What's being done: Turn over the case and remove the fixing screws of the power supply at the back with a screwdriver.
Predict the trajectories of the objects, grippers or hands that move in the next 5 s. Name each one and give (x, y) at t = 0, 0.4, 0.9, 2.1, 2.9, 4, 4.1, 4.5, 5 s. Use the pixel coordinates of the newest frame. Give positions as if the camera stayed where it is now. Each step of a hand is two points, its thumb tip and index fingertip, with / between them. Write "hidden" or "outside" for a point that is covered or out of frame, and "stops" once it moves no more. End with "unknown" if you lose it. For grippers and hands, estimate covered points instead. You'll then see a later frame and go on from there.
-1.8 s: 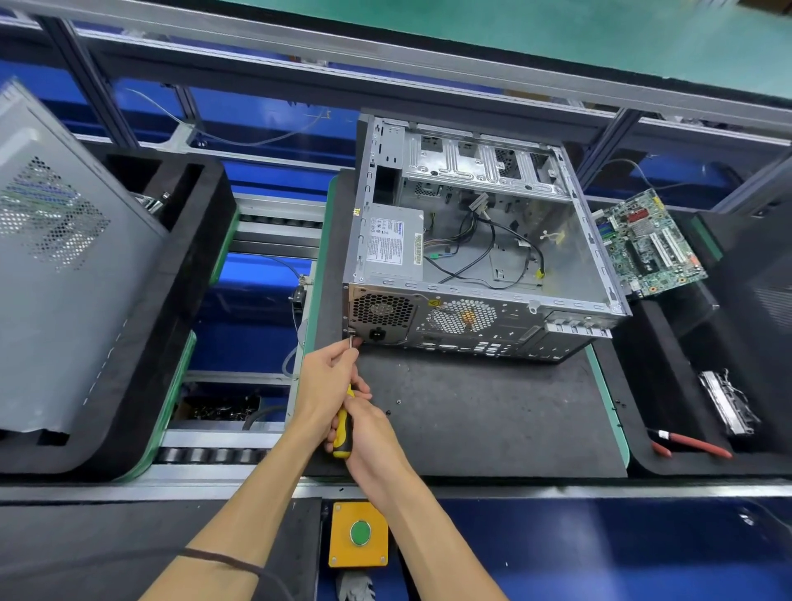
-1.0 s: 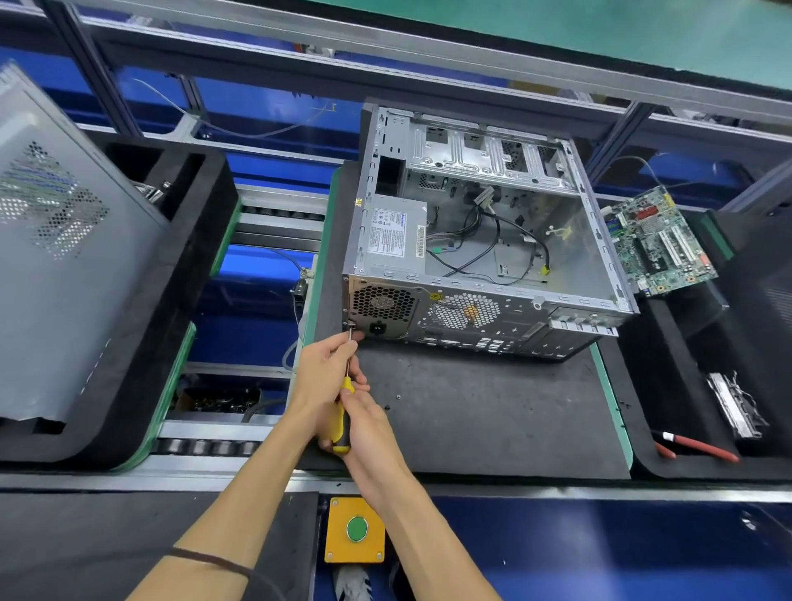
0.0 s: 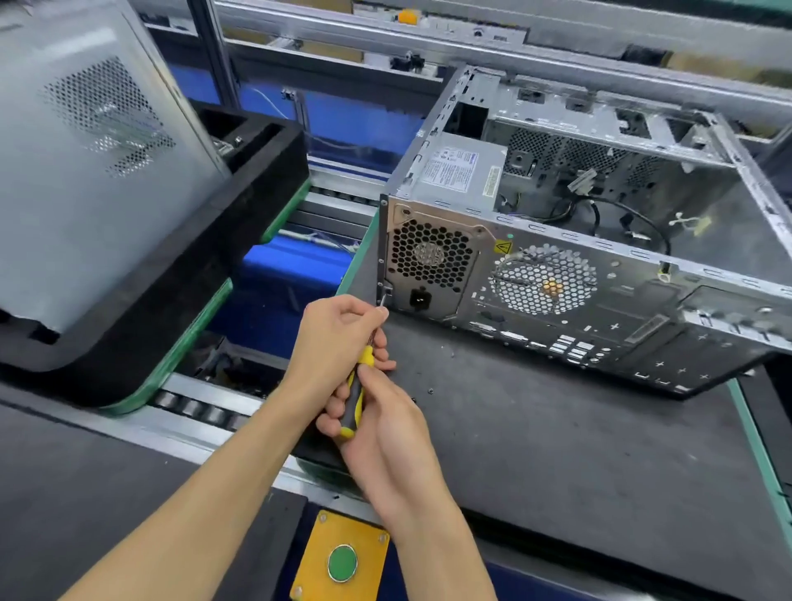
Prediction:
yellow and black screwdriver: (360, 375) (361, 376) (359, 372) (328, 374) (337, 379) (351, 370) (346, 371) (355, 396) (443, 435)
left hand: (383, 307)/(381, 327) (387, 308)/(386, 324) (383, 304)/(387, 323) (384, 306)/(388, 329) (385, 302)/(392, 328) (400, 303)/(402, 325) (394, 302)/(404, 324) (389, 320)/(403, 337) (412, 375)/(441, 349)
right hand: (351, 367)/(341, 363) (352, 367)/(341, 362) (358, 360)/(331, 362) (321, 353)/(303, 370) (333, 360)/(335, 369) (336, 349)/(332, 370) (340, 346)/(329, 367) (348, 378)/(338, 396) (441, 422)/(419, 433)

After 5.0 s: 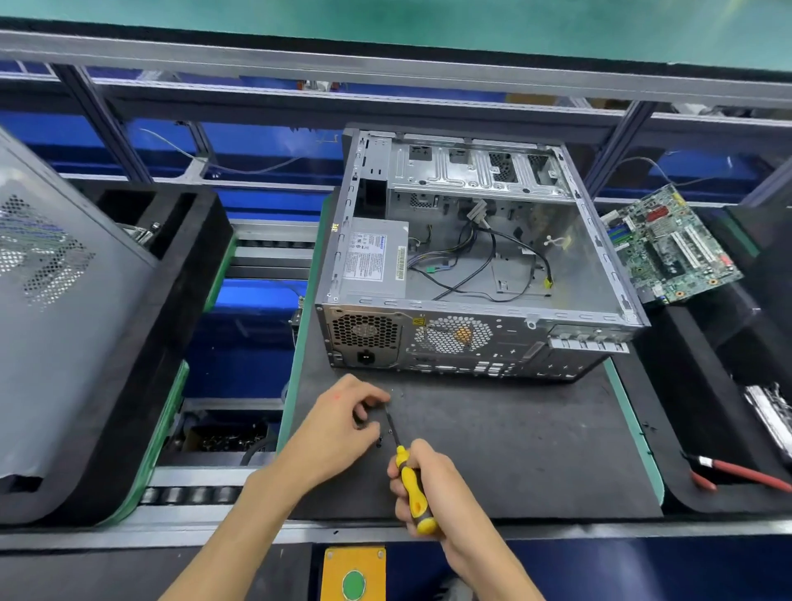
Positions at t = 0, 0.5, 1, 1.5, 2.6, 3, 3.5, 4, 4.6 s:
yellow and black screwdriver: (407, 473) (413, 435) (412, 424) (409, 424) (401, 426) (400, 435) (392, 439) (385, 436) (363, 435)
left hand: (374, 424)/(392, 397) (363, 402)/(379, 400) (363, 399)/(378, 397) (363, 399)/(378, 396) (398, 380)/(394, 406) (397, 381)/(398, 405) (394, 378)/(396, 400) stops
right hand: (403, 462)/(389, 478) (409, 433)/(402, 442) (406, 425)/(402, 433) (405, 425)/(400, 431) (400, 416)/(382, 450) (394, 430)/(387, 456) (394, 424)/(373, 448) (387, 427)/(378, 453) (371, 430)/(362, 442)

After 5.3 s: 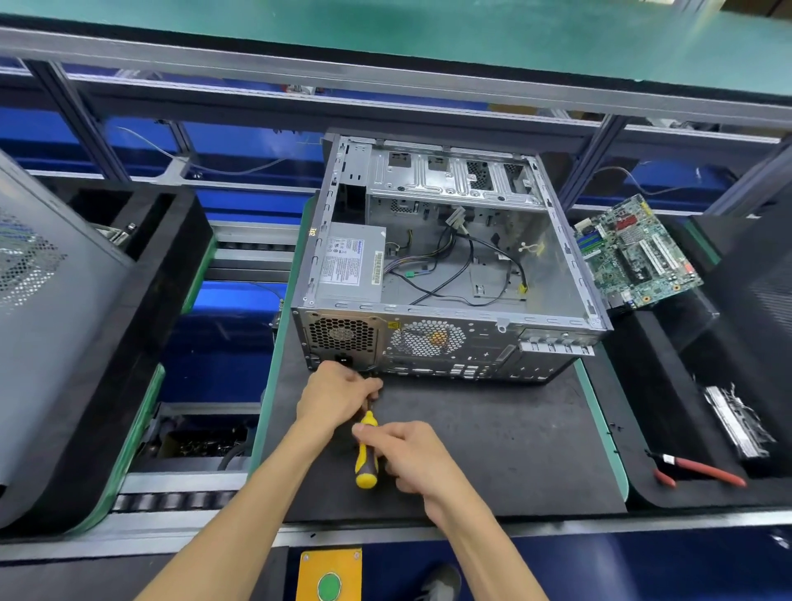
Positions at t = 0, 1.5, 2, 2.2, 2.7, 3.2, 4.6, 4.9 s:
yellow and black screwdriver: (369, 436) (416, 471) (425, 466) (444, 458) (437, 438) (432, 424) stops
left hand: (378, 379)/(373, 401) (374, 408)/(390, 396) (388, 405)/(398, 405) (357, 407)/(366, 404) (357, 436)/(363, 433) (410, 445)/(434, 438) (598, 402)/(626, 417) (607, 386)/(639, 398)
right hand: (357, 421)/(359, 448) (400, 467)/(393, 493) (410, 466)/(402, 489) (428, 458)/(443, 487) (426, 425)/(434, 433) (425, 407)/(384, 400) (676, 397)/(683, 403) (633, 385)/(614, 399)

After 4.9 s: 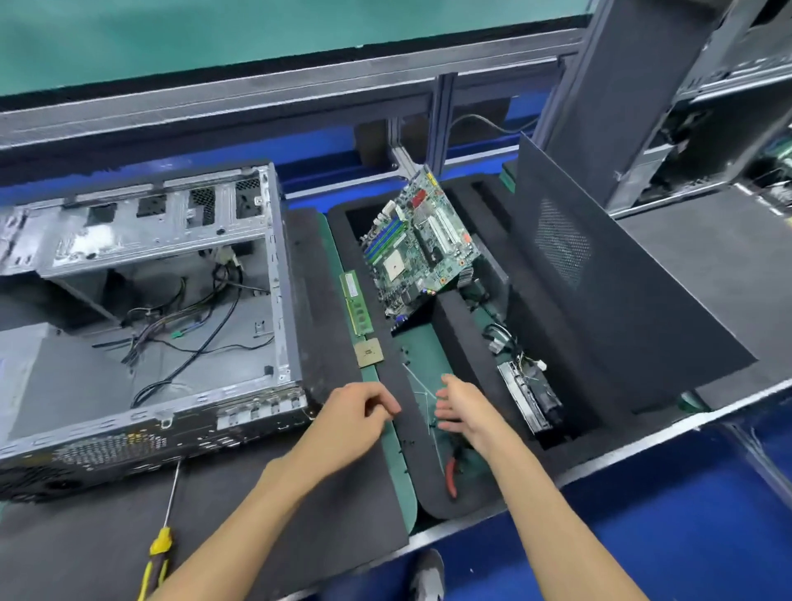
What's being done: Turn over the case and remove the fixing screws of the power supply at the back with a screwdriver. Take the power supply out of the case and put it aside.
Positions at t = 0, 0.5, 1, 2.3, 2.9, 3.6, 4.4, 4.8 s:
grey power supply: (49, 397) (49, 397) (49, 397) (37, 370) (105, 359) (126, 266) (509, 263) (464, 338)
left hand: (373, 411)/(398, 419) (358, 414)/(384, 420) (180, 531)/(201, 535) outside (17, 341)/(55, 320) outside (395, 178)/(414, 209) (410, 249)/(411, 277)
right hand: (441, 379)/(430, 397) (443, 361)/(449, 376) (268, 442)/(282, 482) outside/(73, 301) (62, 309)/(152, 331) outside/(116, 178) (649, 263)/(666, 156) (451, 383)/(520, 311)

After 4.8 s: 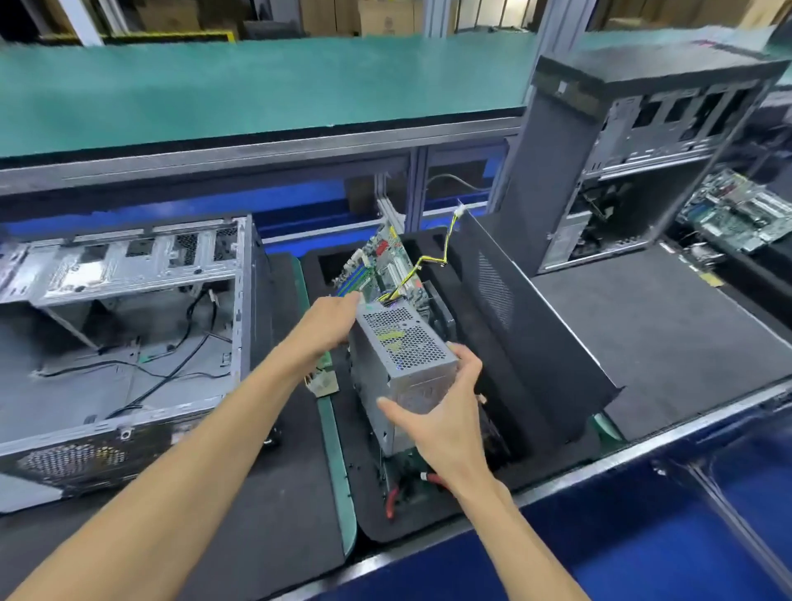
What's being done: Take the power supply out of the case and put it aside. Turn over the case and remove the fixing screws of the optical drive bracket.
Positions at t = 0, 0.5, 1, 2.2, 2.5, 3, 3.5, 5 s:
yellow and black screwdriver: (110, 577) (110, 577) (110, 577) (110, 577) (110, 577) (130, 576) (335, 518) (335, 469)
grey power supply: (401, 369) (397, 377) (382, 380) (391, 378) stops
left hand: (356, 292)/(355, 315) (381, 323)/(372, 317) (333, 362)/(358, 343) (230, 368)/(268, 337) (9, 441)/(47, 419) (134, 596)/(110, 582) (307, 516)/(302, 507) outside
right hand: (379, 405)/(441, 346) (372, 429)/(429, 371) (363, 432)/(410, 378) (268, 350)/(278, 319) (122, 424)/(120, 435) (159, 536)/(164, 552) (329, 471)/(327, 484) (252, 321)/(261, 310)

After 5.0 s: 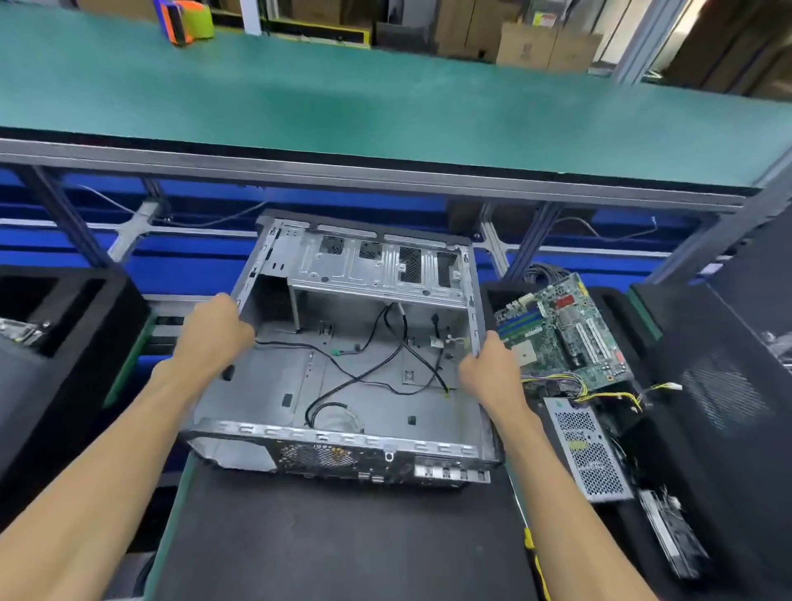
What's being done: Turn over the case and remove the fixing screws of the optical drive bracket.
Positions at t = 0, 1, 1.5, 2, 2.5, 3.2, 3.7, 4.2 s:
open computer case: (356, 353) (374, 282) (394, 268) (384, 271) (379, 261) (362, 252) stops
left hand: (231, 330)/(225, 324) (356, 184)/(371, 169) (331, 224)/(372, 190) (195, 316)/(185, 309) (225, 306)/(246, 291) (210, 332)/(214, 343) (311, 433)/(322, 431) (383, 557)/(401, 561)
right hand: (476, 361)/(478, 349) (397, 420)/(391, 413) (347, 349)/(343, 352) (499, 410)/(493, 428) (503, 336)/(484, 329) (536, 354)/(526, 349) (541, 550)/(541, 538) (545, 584)/(555, 574)

